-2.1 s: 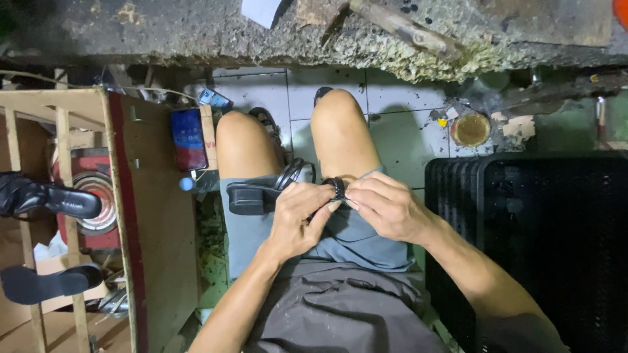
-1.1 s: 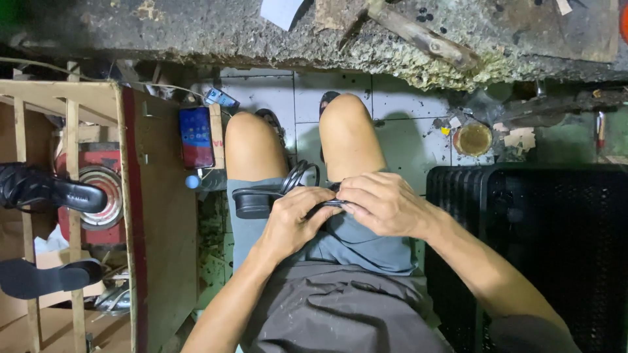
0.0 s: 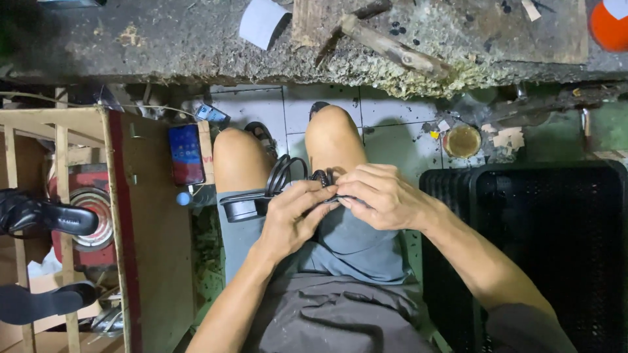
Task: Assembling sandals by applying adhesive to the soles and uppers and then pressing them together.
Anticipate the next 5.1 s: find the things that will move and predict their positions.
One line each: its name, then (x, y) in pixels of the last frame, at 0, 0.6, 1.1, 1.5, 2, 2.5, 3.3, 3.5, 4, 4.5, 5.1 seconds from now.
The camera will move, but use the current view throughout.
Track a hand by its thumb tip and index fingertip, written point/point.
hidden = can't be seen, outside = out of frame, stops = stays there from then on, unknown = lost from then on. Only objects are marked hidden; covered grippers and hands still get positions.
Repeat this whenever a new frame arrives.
black strappy heeled sandal: (297, 198) (301, 200) (304, 194) (311, 196) (319, 206) (308, 222) (310, 230) (309, 225) (311, 206) (288, 205) (274, 216)
left hand: (333, 202)/(335, 193) (337, 204)/(325, 171) (338, 198)/(338, 184) (341, 203)/(342, 191) (334, 224)/(299, 190) (319, 232)/(285, 197) (318, 237)/(305, 222) (315, 234)/(302, 220) (324, 215)/(316, 199) (291, 220)/(280, 204) (261, 229)/(260, 212)
right hand: (342, 197)/(337, 194) (340, 200)/(338, 194) (347, 196)/(349, 178) (348, 203)/(349, 195) (340, 227)/(344, 215) (302, 250)/(308, 246) (311, 263)/(312, 239) (305, 253)/(306, 236) (315, 217)/(319, 218) (271, 223)/(280, 226) (239, 241)/(245, 234)

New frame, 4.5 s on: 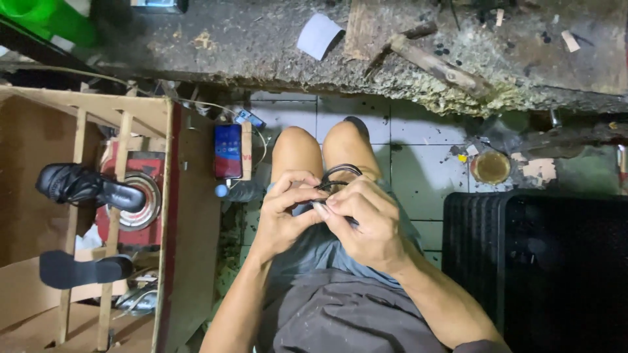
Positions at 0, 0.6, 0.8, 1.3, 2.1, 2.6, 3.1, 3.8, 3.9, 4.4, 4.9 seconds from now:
black strappy heeled sandal: (332, 194) (317, 203) (313, 204) (342, 208) (376, 221) (372, 217) (297, 211) (297, 216) (313, 214) (313, 199) (311, 191)
left hand: (329, 211)/(321, 196) (301, 217)/(300, 201) (297, 216)/(295, 201) (335, 223)/(331, 206) (398, 236)/(394, 224) (394, 232)/(394, 224) (288, 230)/(278, 215) (266, 232)/(262, 222) (275, 226)/(272, 215) (284, 213)/(281, 196) (281, 192)/(280, 181)
right hand: (320, 205)/(327, 208) (288, 218)/(294, 213) (292, 221)/(301, 207) (352, 230)/(360, 218) (401, 238)/(404, 240) (391, 249)/(401, 226) (270, 236)/(274, 224) (241, 241)/(252, 228) (254, 229)/(263, 219) (289, 212)/(290, 192) (286, 191)/(284, 175)

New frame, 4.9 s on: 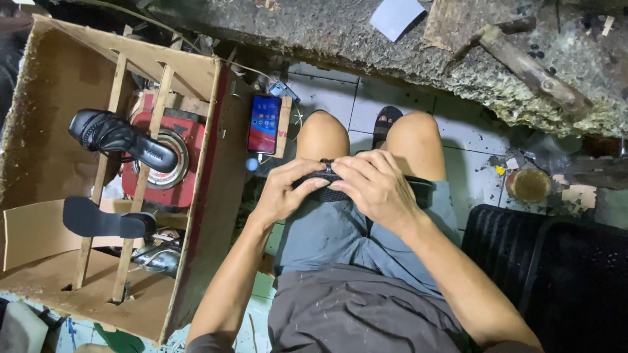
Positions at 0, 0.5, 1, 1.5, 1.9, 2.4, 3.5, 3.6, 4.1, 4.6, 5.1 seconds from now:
black strappy heeled sandal: (359, 186) (362, 187) (348, 223) (369, 216) (370, 211) (372, 215) (358, 204) (358, 202) (363, 205) (369, 215) (367, 214)
left hand: (325, 182)/(326, 169) (330, 179)/(333, 163) (334, 213)/(337, 190) (360, 208)/(363, 168) (366, 204)/(372, 167) (370, 205)/(374, 172) (335, 210)/(330, 187) (334, 208)/(327, 187) (338, 210)/(331, 184) (350, 222)/(347, 197) (349, 228)/(341, 206)
right hand: (333, 183)/(334, 165) (336, 179)/(338, 168) (353, 203)/(344, 188) (375, 200)/(367, 199) (381, 200)/(373, 202) (381, 202)/(386, 205) (352, 213)/(352, 210) (356, 209)/(351, 207) (361, 216)/(358, 209) (364, 223)/(369, 223) (345, 227)/(356, 218)

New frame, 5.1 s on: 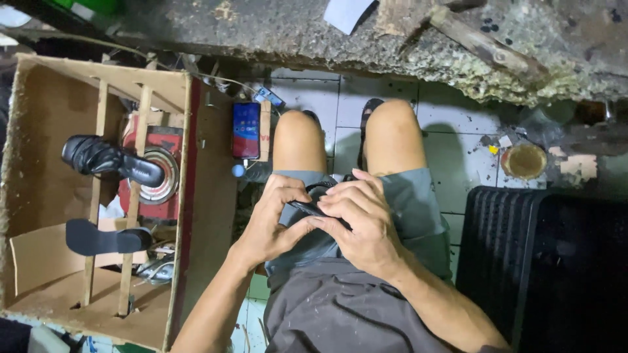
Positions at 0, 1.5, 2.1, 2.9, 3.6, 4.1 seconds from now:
black strappy heeled sandal: (332, 204) (336, 169) (346, 225) (346, 223) (336, 184) (340, 164)
left hand: (318, 220)/(307, 200) (333, 173)/(323, 149) (349, 226)/(319, 176) (352, 223)/(320, 177) (318, 198)/(267, 186) (334, 182)/(331, 163)
right hand: (309, 219)/(319, 209) (341, 177)/(346, 172) (373, 234)/(366, 222) (372, 231)/(373, 226) (347, 199)/(358, 181) (339, 174)/(343, 159)

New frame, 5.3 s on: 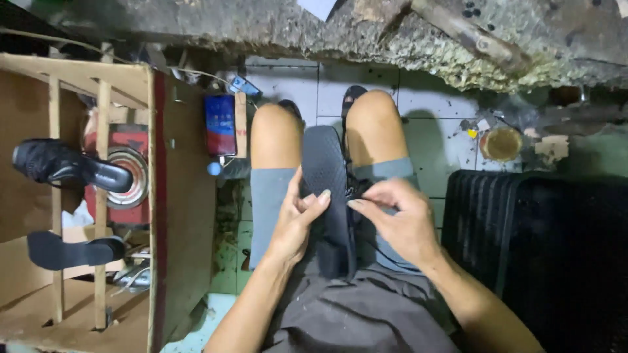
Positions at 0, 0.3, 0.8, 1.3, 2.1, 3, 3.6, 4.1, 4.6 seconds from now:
black strappy heeled sandal: (329, 199) (338, 225) (336, 230) (334, 230) (319, 208) (311, 198) (316, 163) (315, 149) (317, 154)
left hand: (327, 197)/(305, 171) (337, 216)/(318, 186) (341, 223)/(322, 185) (342, 220)/(316, 179) (330, 208)/(285, 168) (319, 198)/(263, 167) (295, 180)/(285, 155) (303, 162)/(305, 147) (311, 164)/(312, 155)
right hand: (352, 203)/(360, 194) (364, 228)/(360, 214) (358, 237)/(356, 227) (356, 234)/(359, 226) (350, 226)/(367, 207) (331, 207)/(329, 205) (326, 164)/(328, 162) (319, 158)/(309, 149) (319, 162)/(319, 151)

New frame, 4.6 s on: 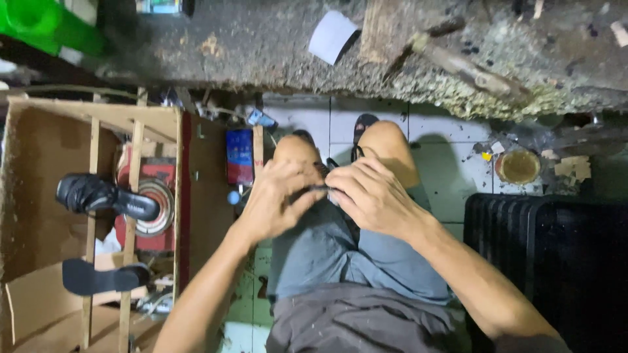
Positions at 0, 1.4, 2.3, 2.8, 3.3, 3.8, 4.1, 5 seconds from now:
black strappy heeled sandal: (329, 183) (344, 174) (337, 179) (339, 181) (346, 187) (350, 185) (348, 185) (342, 187)
left hand: (324, 193)/(324, 185) (353, 188)/(351, 168) (358, 180)/(354, 178) (369, 186)/(368, 182) (368, 187)/(368, 183) (369, 184)/(366, 182) (369, 185)/(369, 181) (369, 188)/(365, 187)
right hand: (330, 192)/(331, 181) (357, 182)/(356, 169) (362, 196)/(374, 170) (370, 192)/(382, 174) (382, 193)/(379, 186) (384, 177)/(381, 180) (384, 181)/(391, 184) (379, 190)/(383, 194)

